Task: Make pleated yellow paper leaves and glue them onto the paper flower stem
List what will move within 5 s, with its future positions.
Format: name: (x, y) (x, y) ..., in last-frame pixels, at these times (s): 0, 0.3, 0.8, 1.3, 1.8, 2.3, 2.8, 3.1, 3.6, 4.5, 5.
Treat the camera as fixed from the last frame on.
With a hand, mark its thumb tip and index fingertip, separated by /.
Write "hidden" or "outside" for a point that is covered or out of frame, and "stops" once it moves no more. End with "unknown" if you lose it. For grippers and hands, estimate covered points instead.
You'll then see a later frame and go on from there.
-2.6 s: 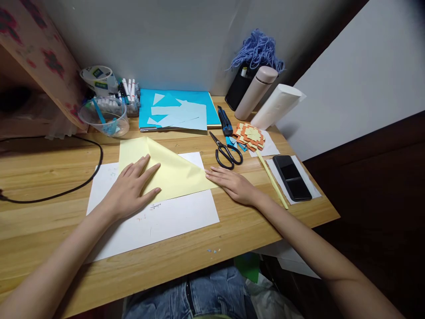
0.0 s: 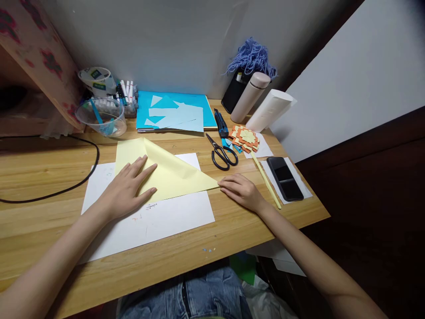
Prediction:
right hand: (224, 191)/(218, 185) (223, 192)/(214, 188) (221, 193)/(212, 190) (217, 191)/(208, 188) (211, 189)/(210, 189) (204, 184)/(203, 186) (201, 181)/(203, 185) (200, 181)/(201, 184) (194, 178)/(194, 181) (188, 179)/(177, 166) (185, 176)/(175, 168)

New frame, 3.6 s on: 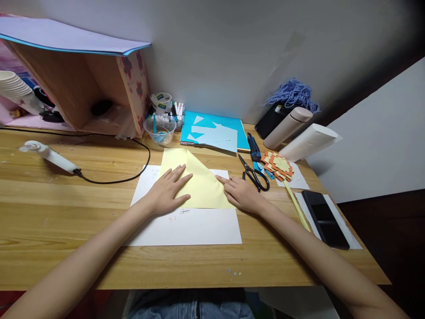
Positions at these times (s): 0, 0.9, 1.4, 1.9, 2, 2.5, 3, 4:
right hand: (226, 193)/(225, 196) (220, 192)/(212, 178) (218, 189)/(210, 180) (206, 182)/(200, 166) (202, 179)/(197, 163) (188, 163)/(185, 151) (211, 178)/(204, 166) (246, 205)/(243, 205)

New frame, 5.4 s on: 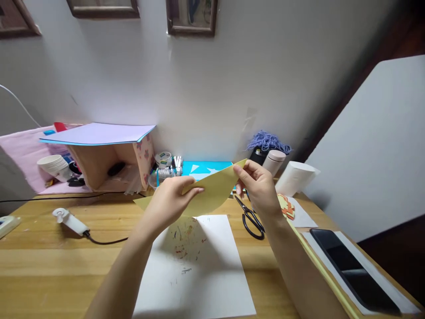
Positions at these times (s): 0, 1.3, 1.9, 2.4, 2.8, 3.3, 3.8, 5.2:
yellow paper sheet: (203, 192) (191, 204) (205, 183) (204, 189) (197, 196) (211, 206) (206, 208) (179, 197)
left hand: (202, 186)/(188, 198) (177, 169)/(176, 179) (180, 175)/(178, 185) (210, 193)/(209, 194) (183, 181)/(187, 179) (181, 185)/(184, 181) (212, 230)/(213, 228) (193, 221)/(192, 220)
right hand: (235, 168)/(236, 175) (205, 197)/(208, 202) (234, 175)/(231, 180) (218, 207)/(214, 216) (196, 249)/(201, 251) (232, 216)/(225, 216) (238, 214)/(234, 215) (247, 214)/(243, 221)

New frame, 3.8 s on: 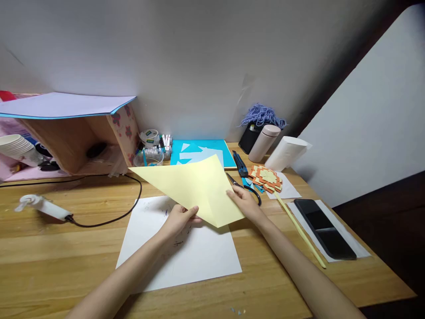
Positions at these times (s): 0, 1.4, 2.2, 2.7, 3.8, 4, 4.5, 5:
yellow paper sheet: (196, 187) (166, 178) (164, 174) (162, 174) (154, 174) (154, 173) (155, 174) (160, 177)
black scissors: (247, 191) (233, 195) (210, 231) (208, 232) (192, 221) (190, 221) stops
left hand: (202, 208)/(203, 205) (183, 200)/(182, 199) (186, 203)/(187, 208) (186, 202)/(186, 206) (178, 196)/(179, 198) (177, 195)/(177, 198) (179, 196)/(179, 197) (180, 198)/(179, 196)
right hand: (228, 190)/(224, 192) (237, 190)/(233, 197) (220, 221)/(209, 243) (216, 225)/(210, 241) (198, 209)/(200, 223) (195, 212)/(200, 222) (197, 213)/(198, 224) (200, 213)/(198, 225)

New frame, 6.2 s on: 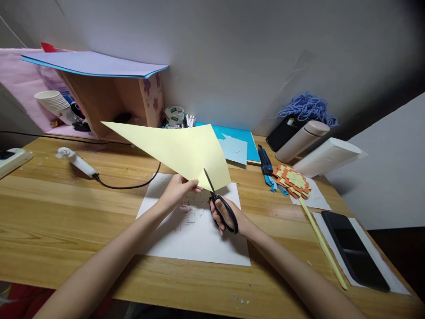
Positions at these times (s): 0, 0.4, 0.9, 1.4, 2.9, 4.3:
yellow paper sheet: (187, 153) (188, 155) (190, 155) (194, 157) (199, 161) (201, 165)
left hand: (203, 180)/(204, 181) (204, 182)/(205, 182) (206, 183)/(206, 185) (208, 185)/(206, 189) (210, 192)/(210, 195) (209, 184)/(206, 184)
right hand: (215, 199)/(212, 210) (216, 199)/(211, 210) (213, 200)/(212, 209) (214, 198)/(210, 209) (216, 196)/(212, 212) (224, 192)/(214, 213)

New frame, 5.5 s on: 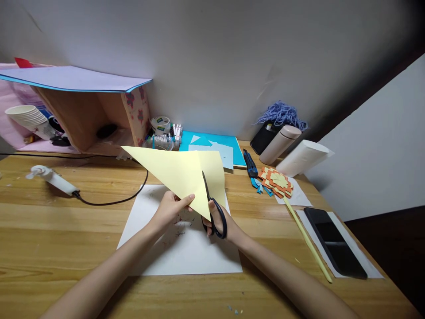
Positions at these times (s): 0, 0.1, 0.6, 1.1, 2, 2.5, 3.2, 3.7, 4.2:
yellow paper sheet: (187, 175) (186, 175) (189, 176) (191, 176) (193, 180) (195, 181) (198, 183) stops
black scissors: (211, 207) (212, 207) (214, 205) (215, 204) (217, 202) (219, 199) (221, 196) (222, 194) (222, 192)
left hand: (198, 195)/(196, 194) (198, 195)/(197, 194) (201, 198)/(199, 201) (203, 200)/(200, 203) (206, 204)/(205, 204) (205, 204)/(206, 203) (208, 207)/(208, 204) (210, 209)/(209, 206) (210, 210)/(209, 211)
right hand: (207, 201)/(203, 215) (207, 202)/(203, 215) (213, 198)/(205, 220) (214, 199)/(205, 217) (216, 196)/(205, 210) (217, 195)/(202, 209) (220, 192)/(203, 205) (220, 190)/(206, 201) (222, 188)/(211, 201)

